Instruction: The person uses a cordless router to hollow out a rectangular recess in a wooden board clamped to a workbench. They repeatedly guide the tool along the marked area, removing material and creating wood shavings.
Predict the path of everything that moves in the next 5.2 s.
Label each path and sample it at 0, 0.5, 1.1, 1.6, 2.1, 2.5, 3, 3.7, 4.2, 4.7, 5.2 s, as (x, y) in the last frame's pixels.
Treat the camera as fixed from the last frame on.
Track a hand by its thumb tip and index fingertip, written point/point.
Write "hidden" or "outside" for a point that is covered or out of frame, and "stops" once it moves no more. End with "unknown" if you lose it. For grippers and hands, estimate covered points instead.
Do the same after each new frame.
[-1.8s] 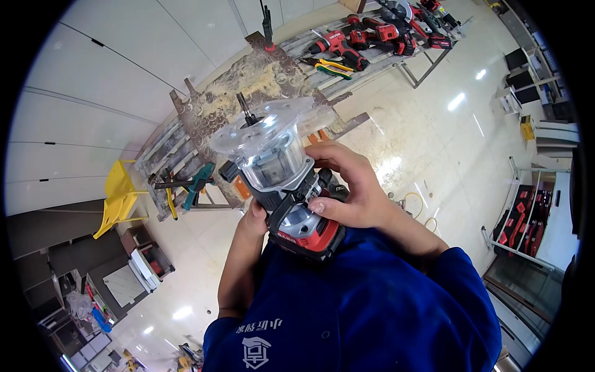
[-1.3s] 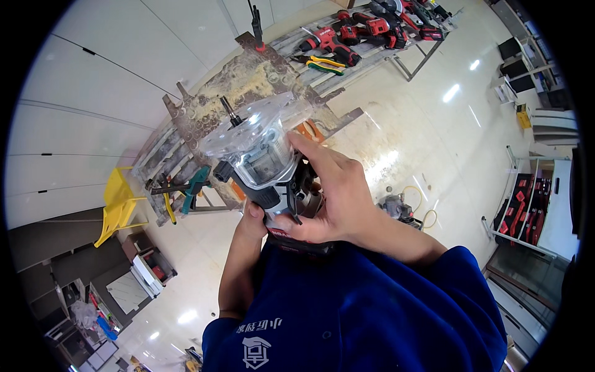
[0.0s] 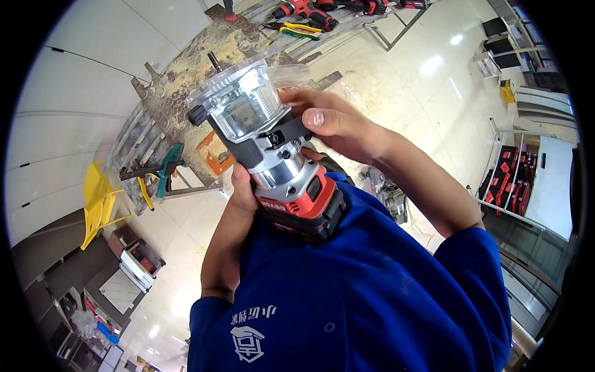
red and silver cordless router: (271, 149) (268, 154) (270, 155) (267, 152) (262, 149) (262, 148) (259, 148) (260, 148) (264, 146) (283, 151) (292, 158)
left hand: (217, 165)/(292, 126) (215, 184)/(292, 133) (227, 175)/(287, 117) (220, 172)/(291, 139) (223, 169)/(285, 130) (222, 171)/(274, 127) (219, 168)/(261, 130) (215, 171)/(273, 131) (225, 168)/(285, 130) unknown
right hand: (309, 114)/(273, 111) (323, 186)/(281, 114) (316, 206)/(288, 158) (311, 202)/(274, 144) (306, 201)/(269, 139) (299, 177)/(276, 139) (302, 203)/(267, 147) (289, 141)/(284, 117) (290, 162)/(314, 126) (315, 180)/(338, 138) (321, 183)/(355, 154)

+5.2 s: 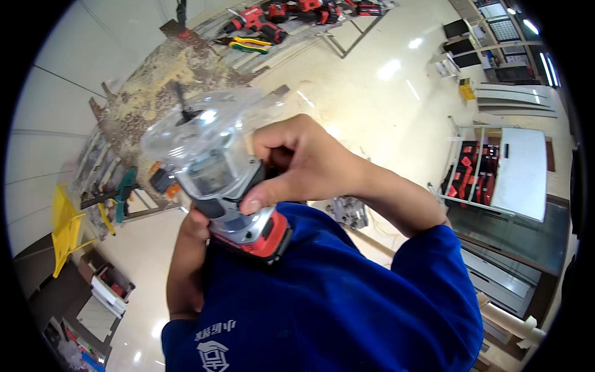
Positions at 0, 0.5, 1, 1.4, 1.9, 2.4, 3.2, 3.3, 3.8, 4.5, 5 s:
red and silver cordless router: (225, 186) (229, 198) (219, 205) (198, 179) (191, 165) (192, 168) (186, 199) (183, 204) (208, 208) (183, 212) (171, 208)
left hand: (184, 217)/(232, 168) (180, 226)/(238, 181) (186, 236)/(230, 178) (161, 197)/(225, 144) (143, 184)/(224, 141) (144, 195)/(233, 153) (167, 225)/(226, 167) (168, 237)/(221, 172) (186, 249)/(227, 183) (162, 238)/(218, 178) (139, 229)/(214, 173)
right hand: (249, 211)/(282, 178) (249, 220)/(268, 191) (241, 234)/(280, 202) (247, 176)/(257, 159) (230, 164)/(220, 141) (230, 171)/(227, 148) (180, 288)/(151, 196) (178, 286)/(144, 206) (212, 286)/(134, 225) (217, 236)/(168, 110) (204, 211)/(145, 109)

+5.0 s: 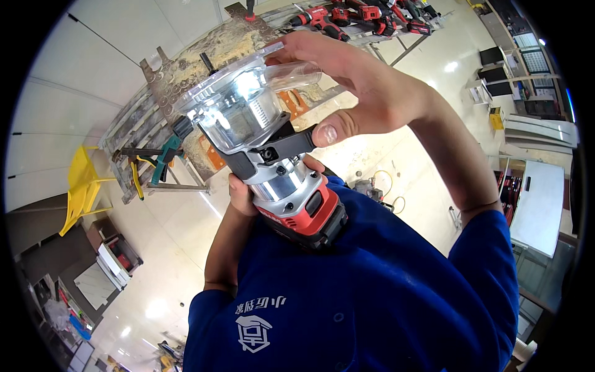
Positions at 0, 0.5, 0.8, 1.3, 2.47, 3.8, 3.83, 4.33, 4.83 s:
red and silver cordless router: (263, 153) (275, 145) (247, 147) (247, 161) (211, 186) (187, 200) (186, 200) (208, 209) (202, 201)
left hand: (211, 172)/(299, 137) (226, 169)/(308, 133) (195, 168)/(273, 112) (206, 163)/(265, 145) (179, 193)/(204, 197) (183, 236)/(196, 209) (182, 237)/(195, 210) (205, 240)/(207, 217) (199, 208)/(195, 211)
right hand: (318, 153)/(269, 49) (294, 109)/(268, 59) (342, 33)/outside (261, 115)/(260, 102) (239, 168)/(246, 168) (203, 184)/(207, 179) (207, 183)/(208, 178) (204, 184)/(201, 187) (218, 174)/(195, 186)

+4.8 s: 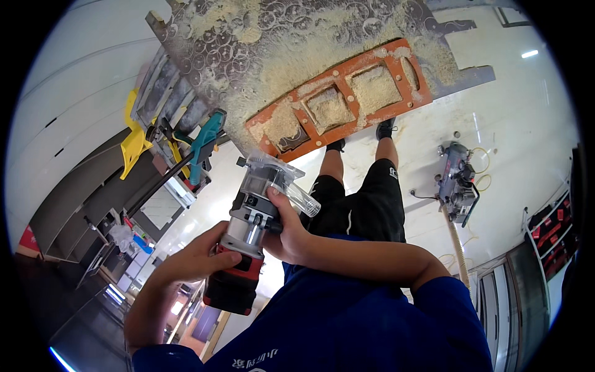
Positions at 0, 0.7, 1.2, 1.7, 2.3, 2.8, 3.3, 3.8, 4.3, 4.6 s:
red and silver cordless router: (248, 228) (230, 222) (244, 237) (250, 236) (245, 228) (239, 227) (240, 226) (238, 222) (251, 203) (249, 198)
left hand: (241, 257)/(242, 229) (215, 253)/(215, 219) (233, 280)/(233, 240) (232, 276)/(238, 246) (224, 256)/(233, 245) (217, 251)/(228, 241) (213, 242)/(220, 239) (193, 240)/(188, 228) (281, 210)/(227, 153) (282, 212)/(249, 166)
right hand: (271, 187)/(241, 197) (266, 182)/(236, 184) (273, 194)/(241, 201) (278, 193)/(235, 206) (278, 198)/(236, 202) (271, 200)/(231, 202) (276, 196)/(234, 198) (289, 176)/(241, 178) (290, 165)/(241, 175) (286, 191)/(265, 198)

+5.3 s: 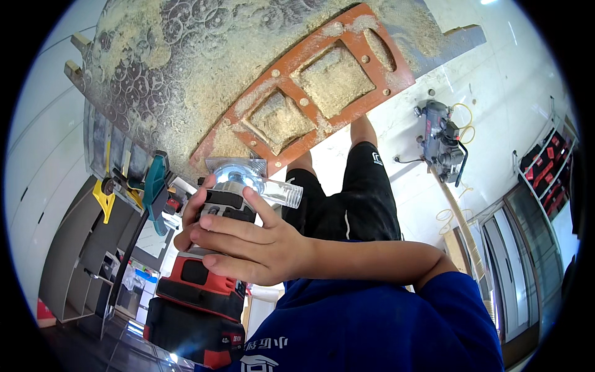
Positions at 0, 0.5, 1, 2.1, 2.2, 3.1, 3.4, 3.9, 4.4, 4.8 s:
left hand: (191, 232)/(189, 205) (209, 240)/(195, 221) unknown
right hand: (221, 254)/(209, 254) (226, 244)/(211, 232) (226, 244)/(212, 231) (222, 249)/(207, 237) (220, 247)/(208, 238) (219, 249)/(205, 239) (220, 248)/(208, 239) stops

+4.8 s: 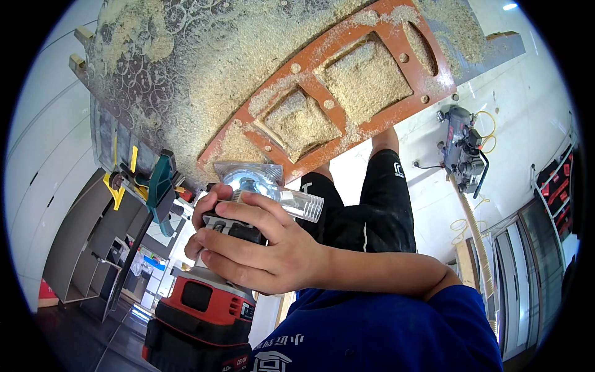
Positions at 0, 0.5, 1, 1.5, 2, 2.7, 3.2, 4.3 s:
red and silver cordless router: (218, 265) (220, 266) (222, 265) (223, 265) (224, 264) (228, 265) (231, 267) (234, 267)
left hand: (201, 239)/(188, 216) (204, 244)/(191, 218) (205, 255)/(192, 225) (206, 241)/(186, 214) (210, 239)/(196, 221) (211, 235)/(197, 215) (217, 234)/(201, 216) (223, 236)/(207, 216)
right hand: (230, 262)/(213, 258) (228, 264)/(213, 258) (229, 264)/(214, 257) (233, 264)/(217, 258) (235, 264)/(217, 257) (240, 262)/(223, 254) (243, 262)/(222, 254) (244, 263)/(228, 256)

